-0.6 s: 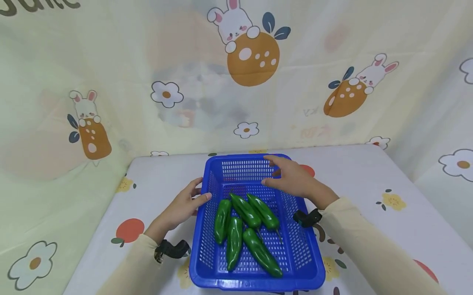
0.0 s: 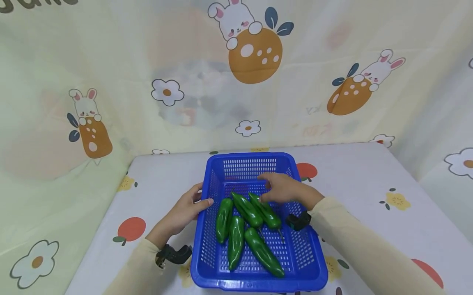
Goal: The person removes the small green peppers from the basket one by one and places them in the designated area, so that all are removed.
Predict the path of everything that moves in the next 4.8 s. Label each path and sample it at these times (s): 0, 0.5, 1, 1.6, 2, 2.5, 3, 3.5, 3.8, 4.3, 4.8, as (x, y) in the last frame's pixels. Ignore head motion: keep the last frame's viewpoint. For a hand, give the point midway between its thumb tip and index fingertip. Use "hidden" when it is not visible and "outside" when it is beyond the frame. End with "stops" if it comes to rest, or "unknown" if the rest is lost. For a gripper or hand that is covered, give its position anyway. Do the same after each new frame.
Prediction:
small green pepper: (267, 212) (266, 212) (266, 211) (267, 207) (269, 199) (275, 187) (293, 172) (309, 168) (312, 168) (314, 169) (313, 172)
right hand: (264, 188) (266, 198) (266, 203) (269, 198) (271, 190) (277, 179) (294, 166) (310, 161) (315, 161) (317, 163) (316, 166)

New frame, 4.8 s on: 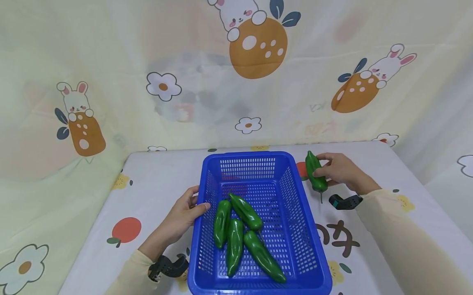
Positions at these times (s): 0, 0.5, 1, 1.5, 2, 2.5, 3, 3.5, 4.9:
right hand: (319, 166) (319, 169) (319, 172) (318, 173) (321, 171) (318, 158) (301, 151) (272, 161) (247, 200)

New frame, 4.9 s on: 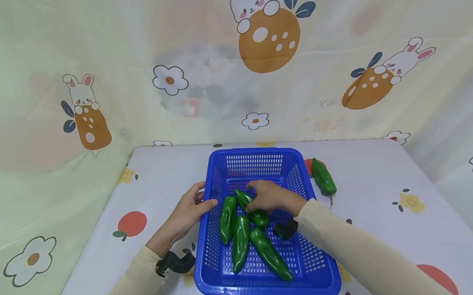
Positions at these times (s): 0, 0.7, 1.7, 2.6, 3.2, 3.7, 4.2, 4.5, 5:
small green pepper: (252, 210) (252, 209) (267, 187) (294, 168) (318, 159) (332, 159) (339, 163) (340, 164) (340, 167)
right hand: (254, 197) (255, 201) (269, 179) (295, 162) (320, 152) (334, 152) (341, 157) (343, 159) (344, 161)

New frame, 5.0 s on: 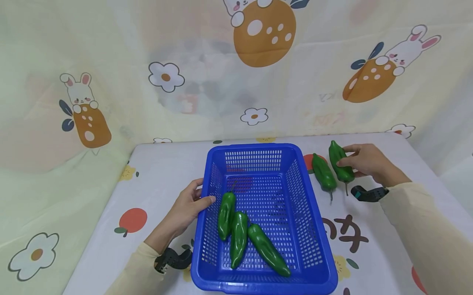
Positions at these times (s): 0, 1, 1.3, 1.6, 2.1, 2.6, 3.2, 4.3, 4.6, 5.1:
right hand: (345, 157) (345, 159) (344, 160) (344, 162) (344, 163) (345, 163) (348, 161) (303, 155) (285, 165) (264, 191)

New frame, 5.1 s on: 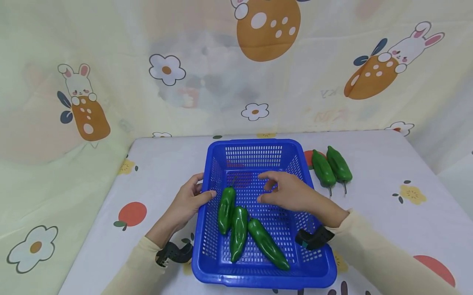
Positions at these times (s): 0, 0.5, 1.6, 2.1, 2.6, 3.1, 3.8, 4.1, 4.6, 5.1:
long green pepper: (268, 244) (268, 244) (268, 245) (271, 241) (270, 242) (272, 245) (272, 245) (272, 242) (270, 234) (272, 223)
right hand: (265, 187) (259, 204) (260, 227) (263, 225) (265, 220) (265, 230) (264, 232) (266, 229) (264, 218) (265, 205)

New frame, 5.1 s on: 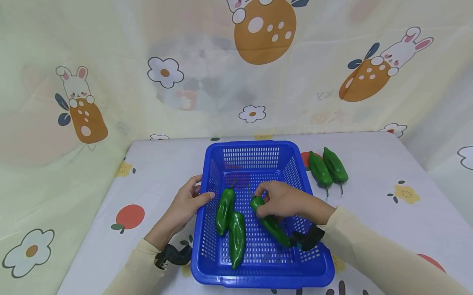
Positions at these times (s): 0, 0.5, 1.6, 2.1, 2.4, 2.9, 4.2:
long green pepper: (271, 223) (276, 211) (296, 190) (313, 177) (322, 172) (337, 166) (350, 163)
right hand: (264, 206) (269, 192) (290, 171) (306, 159) (318, 152) (336, 146) (351, 144)

